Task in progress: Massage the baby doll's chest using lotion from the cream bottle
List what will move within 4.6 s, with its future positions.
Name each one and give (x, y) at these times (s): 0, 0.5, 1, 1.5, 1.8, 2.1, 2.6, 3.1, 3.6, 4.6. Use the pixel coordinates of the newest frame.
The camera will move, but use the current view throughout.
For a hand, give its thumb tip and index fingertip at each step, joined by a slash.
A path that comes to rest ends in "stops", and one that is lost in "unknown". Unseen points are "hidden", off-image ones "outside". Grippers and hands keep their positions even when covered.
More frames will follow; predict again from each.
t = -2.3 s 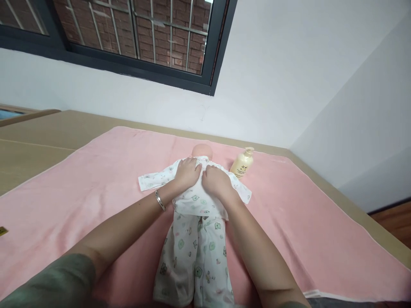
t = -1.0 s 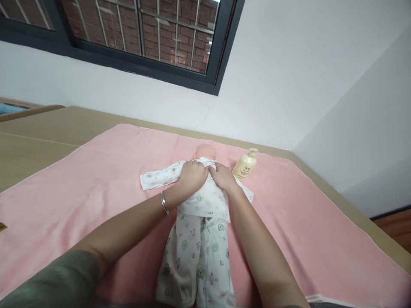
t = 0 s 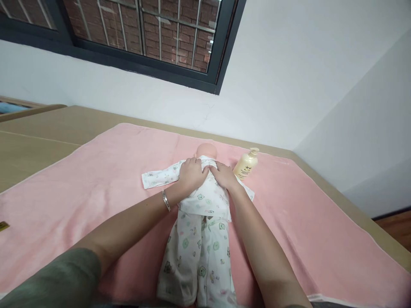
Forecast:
right hand: (210, 164)/(211, 164) (212, 162)/(212, 167) (211, 166)/(211, 166) (211, 163)/(211, 164) (211, 167)/(211, 169) (212, 164)/(210, 164) (211, 165)/(211, 165) (209, 171)/(212, 171) (212, 164)/(216, 157) (210, 168)/(209, 169)

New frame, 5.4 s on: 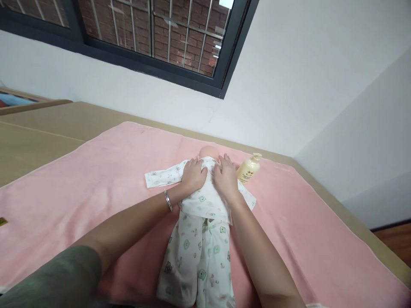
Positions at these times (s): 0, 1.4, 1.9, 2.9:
left hand: (204, 166)/(203, 162) (236, 155)/(245, 158) (238, 146)/(247, 155) (223, 147)/(233, 150)
right hand: (217, 164)/(217, 156) (257, 161)/(263, 147) (254, 165)/(251, 151) (252, 155)/(251, 145)

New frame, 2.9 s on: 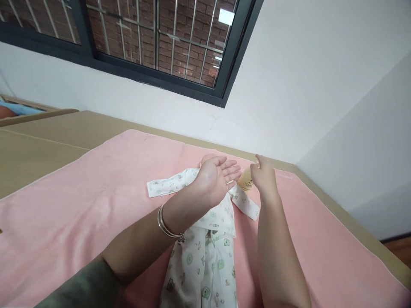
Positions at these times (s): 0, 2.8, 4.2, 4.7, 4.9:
right hand: (254, 164)/(253, 153) (288, 241)/(299, 169) unknown

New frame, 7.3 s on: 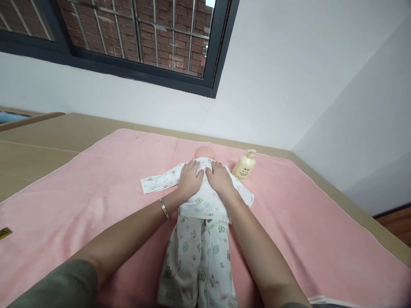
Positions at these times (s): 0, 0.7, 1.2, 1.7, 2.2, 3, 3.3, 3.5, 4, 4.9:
right hand: (208, 166)/(211, 161) (210, 166)/(210, 162) (211, 167)/(209, 168) (209, 172)/(210, 171) (210, 166)/(209, 167) (208, 167)/(209, 167) (206, 169)/(208, 170) (207, 166)/(209, 165) (205, 170)/(207, 170) (205, 167)/(208, 164)

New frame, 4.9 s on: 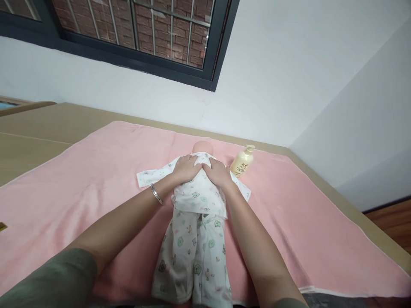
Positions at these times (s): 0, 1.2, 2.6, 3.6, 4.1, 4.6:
right hand: (203, 162)/(206, 159) (203, 163)/(207, 160) (205, 164)/(204, 164) (205, 163)/(205, 163) (204, 165)/(203, 165) (206, 168)/(206, 170)

